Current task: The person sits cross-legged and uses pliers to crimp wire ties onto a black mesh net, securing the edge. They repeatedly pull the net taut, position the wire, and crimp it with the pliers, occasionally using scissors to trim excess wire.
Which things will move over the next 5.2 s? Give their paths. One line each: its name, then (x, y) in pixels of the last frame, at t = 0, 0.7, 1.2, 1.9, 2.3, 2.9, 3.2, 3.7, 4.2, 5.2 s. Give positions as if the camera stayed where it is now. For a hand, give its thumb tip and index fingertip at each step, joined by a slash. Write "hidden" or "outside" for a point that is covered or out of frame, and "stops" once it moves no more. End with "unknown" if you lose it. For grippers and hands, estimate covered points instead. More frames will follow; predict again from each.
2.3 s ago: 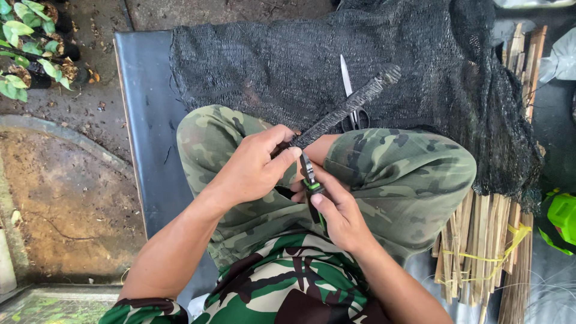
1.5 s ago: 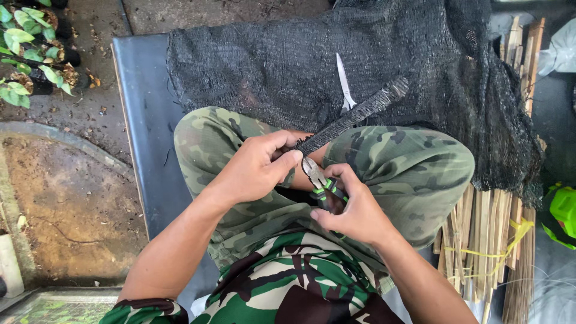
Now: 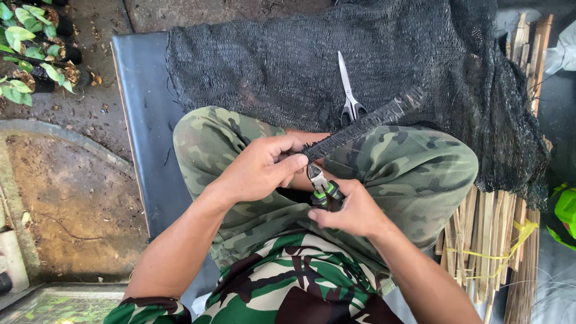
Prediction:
black mesh-wrapped stick: (311, 154) (312, 145) (305, 148) (330, 169) (331, 170) (328, 163) (314, 157) (315, 155) (313, 148) (315, 147)
green and black pliers: (325, 191) (324, 184) (344, 175) (369, 162) (368, 166) (362, 167) (354, 166) (337, 174) (340, 175) (347, 170)
left hand: (304, 160)/(309, 158) (308, 151)/(307, 149) (307, 147)/(309, 151) (321, 169)/(327, 167) (321, 172)/(323, 171) (315, 166)/(319, 161) (309, 156)/(320, 146) (309, 154)/(323, 140) (311, 152)/(318, 134) (316, 157)/(317, 139)
right hand: (313, 216)/(319, 206) (322, 192)/(318, 174) (326, 177)/(325, 170) (331, 180)/(337, 159) (329, 185)/(336, 161) (328, 173)/(330, 172) (342, 179)/(338, 164) (326, 177)/(349, 157) (330, 190)/(358, 168) (331, 179)/(349, 156)

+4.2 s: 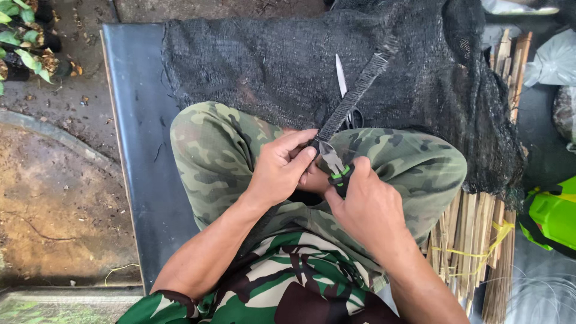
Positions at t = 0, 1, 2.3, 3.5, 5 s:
black mesh-wrapped stick: (314, 148) (316, 148) (223, 51) (283, 63) (329, 171)
green and black pliers: (340, 176) (346, 171) hidden (321, 170) (321, 170)
left hand: (312, 152)/(319, 135) (318, 158)/(318, 140) outside (312, 146)/(315, 139) (321, 176)/(322, 167)
right hand: (330, 190)/(357, 169) (331, 180)/(349, 158) (302, 161)/(290, 148) (324, 156)/(316, 158) (520, 236)/(532, 234)

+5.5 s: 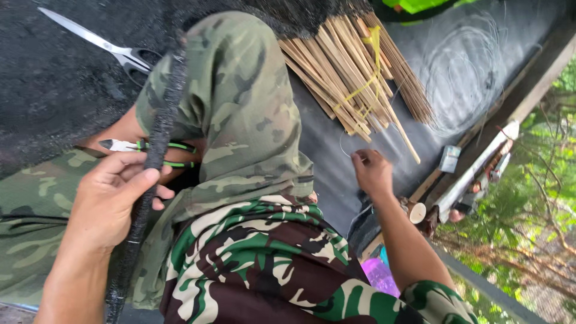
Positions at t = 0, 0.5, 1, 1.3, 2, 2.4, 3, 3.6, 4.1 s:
black mesh-wrapped stick: (151, 169) (132, 177) (117, 176) (104, 188) (64, 198) (70, 198) (99, 182) (101, 191) (103, 191)
thin metal wire strand: (344, 148) (316, 148) (269, 146) (220, 144) (229, 181) (242, 187) (257, 185) (264, 189) (258, 186)
left hand: (153, 169)/(155, 157) (132, 171)/(139, 159) (117, 179)/(126, 162) (85, 190)/(100, 169) (51, 201)/(49, 191) (54, 199)/(47, 187) (87, 200)/(93, 183) (104, 202)/(91, 187) (106, 208)/(83, 180)
right hand: (357, 153)/(360, 152) (344, 222)/(331, 207) (345, 157)/(346, 145) (207, 155)/(187, 135) (116, 132)/(108, 137) (115, 130)/(107, 133) (103, 152)/(102, 155) (110, 163)/(102, 168) (103, 164)/(95, 167)

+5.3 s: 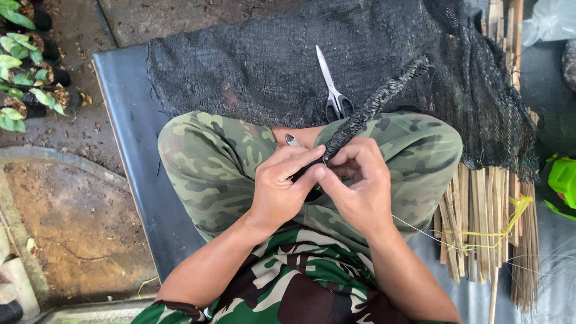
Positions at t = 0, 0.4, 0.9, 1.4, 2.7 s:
black mesh-wrapped stick: (320, 160) (318, 160) (319, 155) (310, 153) (309, 154)
thin metal wire strand: (400, 221) (408, 227) (412, 227) (406, 222) (407, 219)
left hand: (321, 169)/(321, 147) (319, 168)/(319, 147) (315, 155)/(318, 150) (318, 158)/(322, 151) (309, 154)/(313, 157)
right hand: (325, 171)/(338, 162) (335, 165)/(333, 161) (328, 168)/(330, 159) (325, 165)/(328, 158) (323, 162)/(328, 158)

